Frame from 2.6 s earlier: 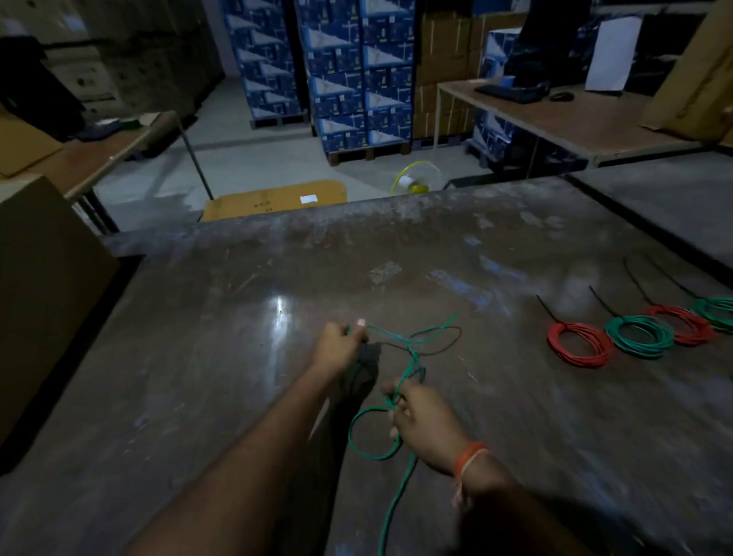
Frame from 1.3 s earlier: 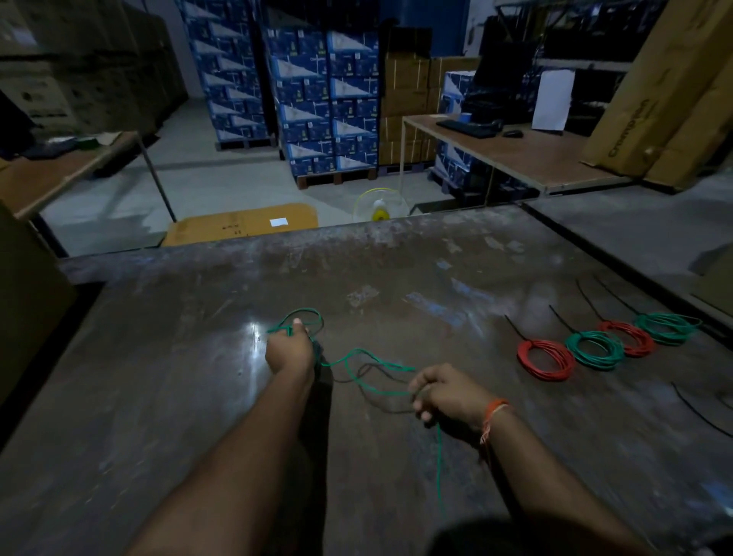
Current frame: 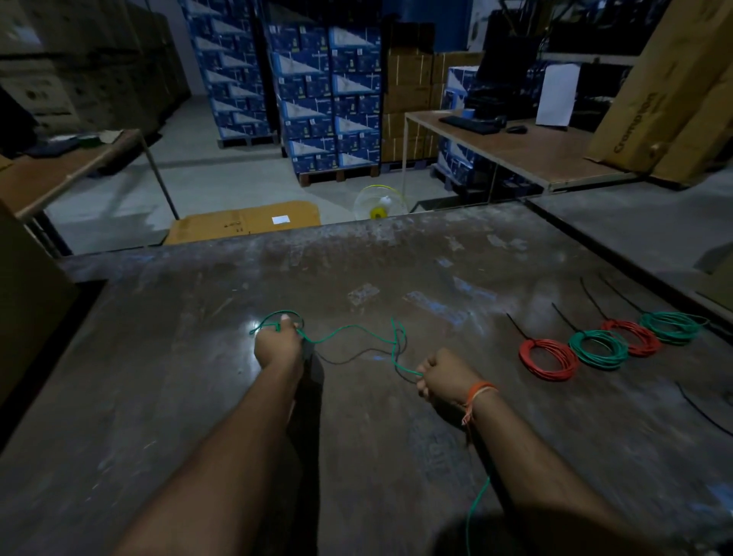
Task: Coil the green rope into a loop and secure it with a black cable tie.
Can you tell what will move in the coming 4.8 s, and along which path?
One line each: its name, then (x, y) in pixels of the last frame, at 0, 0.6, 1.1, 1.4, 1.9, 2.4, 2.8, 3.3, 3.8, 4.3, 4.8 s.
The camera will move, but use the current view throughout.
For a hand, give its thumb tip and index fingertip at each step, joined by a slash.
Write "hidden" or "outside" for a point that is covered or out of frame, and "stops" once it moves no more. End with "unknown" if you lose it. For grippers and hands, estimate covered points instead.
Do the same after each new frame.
green rope: (344, 330) (337, 356) (311, 356) (301, 376) outside outside outside outside outside outside outside
left hand: (286, 317)/(287, 337) (310, 315)/(323, 327) (275, 324)/(290, 335) (269, 342)/(285, 354) (291, 496)/(319, 509) outside outside outside outside outside outside
right hand: (428, 383)/(421, 388) (376, 365)/(392, 344) (443, 394)/(436, 388) (456, 418)/(451, 394) outside outside outside outside outside outside outside

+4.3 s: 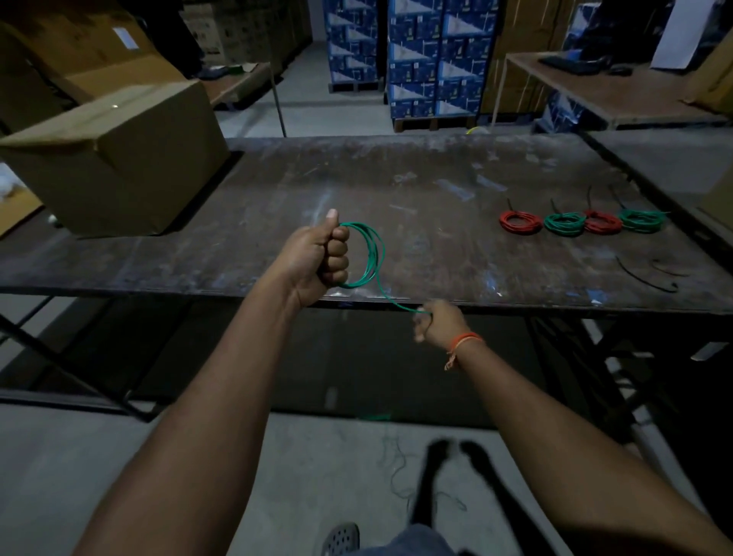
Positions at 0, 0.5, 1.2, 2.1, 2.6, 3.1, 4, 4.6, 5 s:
green rope: (360, 254) (361, 281) (362, 290) (324, 256) (334, 268) (427, 294) (408, 299) (410, 308) (405, 313)
left hand: (335, 213)/(335, 235) (345, 238)/(347, 261) (349, 257)/(344, 270) (324, 240)/(335, 253) (322, 239)/(321, 257) (418, 261)/(419, 282) (377, 287)/(389, 293) (398, 280)/(403, 300) (392, 278)/(392, 299)
right hand: (420, 324)/(418, 334) (388, 285)/(387, 261) (376, 272)/(369, 289) (332, 254)/(323, 241) (347, 251)/(338, 260) (436, 265)/(433, 290) (457, 315)/(451, 312) (411, 285)/(405, 277) (402, 285)/(393, 292)

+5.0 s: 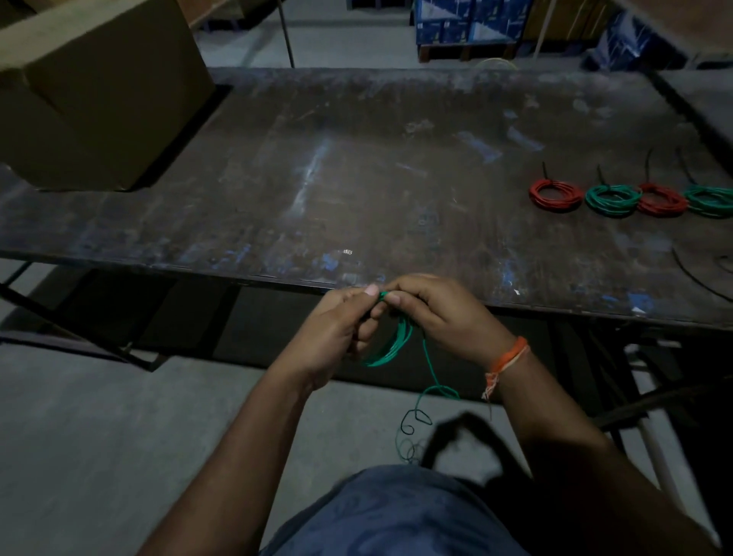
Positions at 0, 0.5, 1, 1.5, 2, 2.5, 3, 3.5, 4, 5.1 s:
green rope: (389, 331) (348, 280) (356, 286) (378, 304) (377, 308) (333, 276) (345, 277) (377, 296) (385, 301) (322, 282)
left hand: (376, 284)/(374, 314) (314, 245)/(321, 267) (327, 251)/(336, 272) (357, 265)/(365, 286) (362, 267)/(369, 290) (307, 252)/(306, 259) (323, 253)/(339, 267) (364, 267)/(373, 298) (369, 271)/(376, 291) (293, 253)/(296, 263)
right hand: (388, 294)/(378, 299) (459, 339)/(466, 338) (409, 335)/(407, 327) (386, 308)/(383, 297) (399, 281)/(391, 305) (430, 328)/(427, 323) (384, 310)/(377, 305) (378, 260)/(368, 248) (398, 271)/(397, 299) (454, 319)/(449, 316)

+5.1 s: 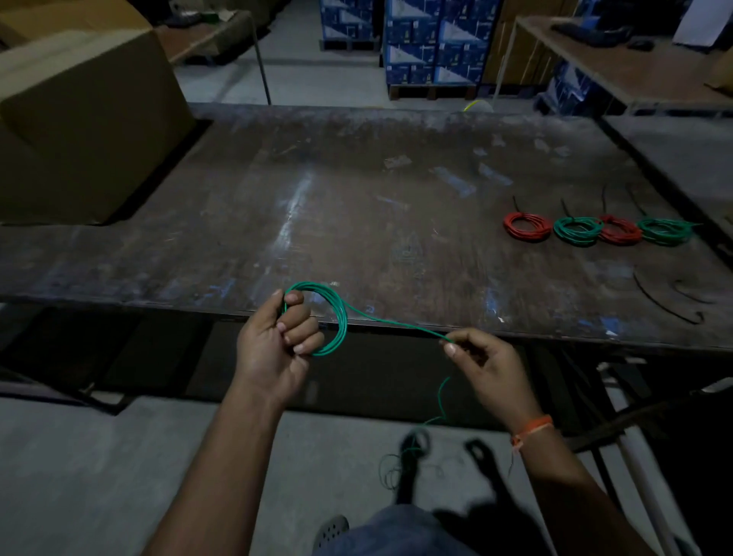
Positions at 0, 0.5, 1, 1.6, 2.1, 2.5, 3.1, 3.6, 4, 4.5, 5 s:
green rope: (316, 318) (360, 316) (395, 337) (353, 311) (349, 314) (349, 325) (327, 341) (310, 351) (278, 317) (272, 318) (306, 342)
left hand: (287, 290)/(291, 300) (349, 296)/(358, 327) (373, 303)/(377, 337) (323, 283)/(328, 297) (336, 295)/(349, 322) (339, 303)/(348, 327) (315, 309)/(318, 325) (298, 314)/(292, 331) (255, 291)/(244, 303) (257, 287)/(272, 307) (286, 304)/(299, 334)
right hand: (445, 349)/(441, 347) (364, 340)/(363, 331) (394, 295)/(388, 288) (413, 329)/(407, 342) (381, 369)/(365, 360) (372, 310)/(371, 291) (346, 309)/(343, 331) (328, 315)/(323, 345) (356, 379)/(355, 374) (291, 352)/(287, 343) (307, 293)/(304, 291)

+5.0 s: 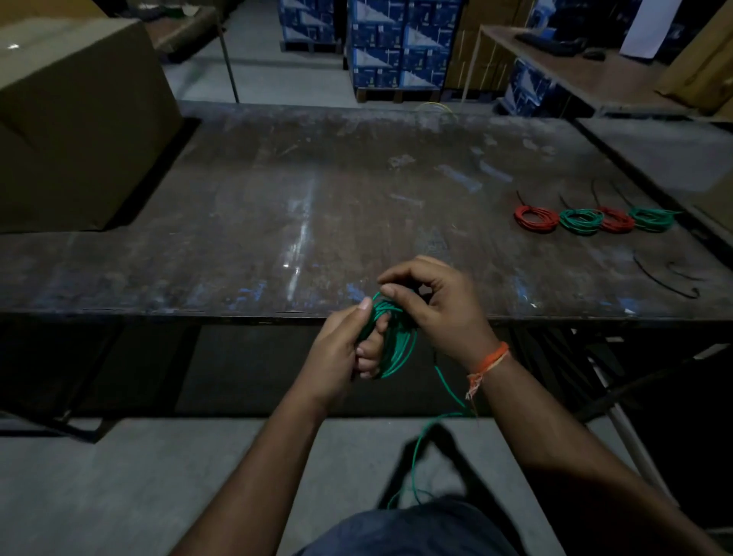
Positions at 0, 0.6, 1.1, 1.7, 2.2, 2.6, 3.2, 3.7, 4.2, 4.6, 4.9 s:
green rope: (392, 335) (398, 341) (398, 332) (347, 307) (339, 300) (350, 299) (436, 316) (438, 319) (450, 316) (464, 322) (473, 331)
left hand: (370, 297)/(384, 327) (385, 304)/(395, 329) (376, 294)/(383, 321) (319, 283)/(321, 295) (310, 272)/(319, 284) (325, 272)/(332, 289) (429, 288)/(438, 306) (429, 294)/(445, 310) (414, 288)/(434, 301) (443, 294)/(455, 324) (461, 310)/(470, 339)
right hand: (385, 286)/(382, 284) (419, 285)/(414, 322) (416, 299)/(400, 310) (413, 340)/(407, 332) (419, 332)/(414, 331) (427, 349)/(429, 349) (486, 338)/(485, 344) (517, 361)/(519, 366) (513, 361)/(508, 363) (486, 358)/(484, 359) (494, 329)/(499, 329)

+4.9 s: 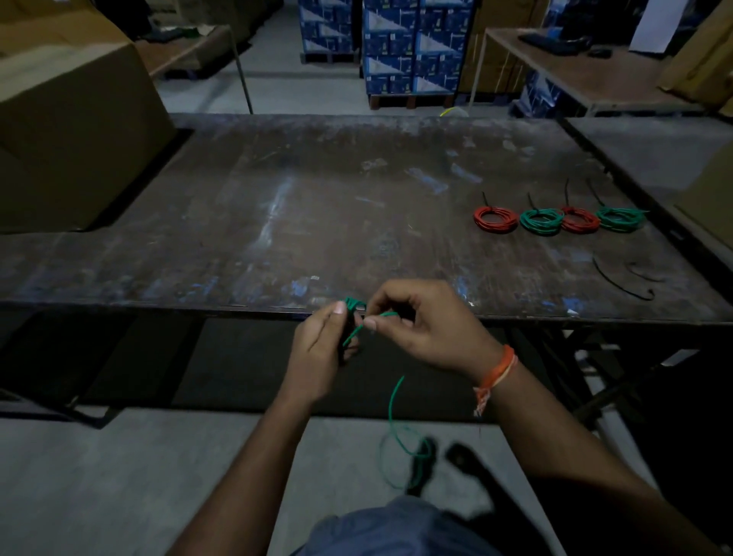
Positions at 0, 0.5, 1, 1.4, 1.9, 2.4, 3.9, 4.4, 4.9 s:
green rope: (353, 321) (371, 331) (373, 334) (368, 344) (333, 330) (302, 319) (365, 341) (354, 342) (309, 312)
left hand: (344, 301)/(357, 329) (348, 302)/(361, 325) (351, 299)/(367, 327) (345, 307)/(352, 332) (305, 301)/(306, 319) (281, 299)/(294, 317) (341, 303)/(353, 325) (331, 301)/(339, 324) (290, 292)/(296, 309)
right hand: (369, 319)/(372, 319) (388, 275)/(381, 309) (392, 278)/(389, 320) (383, 287)/(388, 328) (384, 317)/(386, 332) (352, 389)/(354, 386) (377, 287)/(364, 325) (364, 294)/(364, 312) (345, 374)/(332, 365)

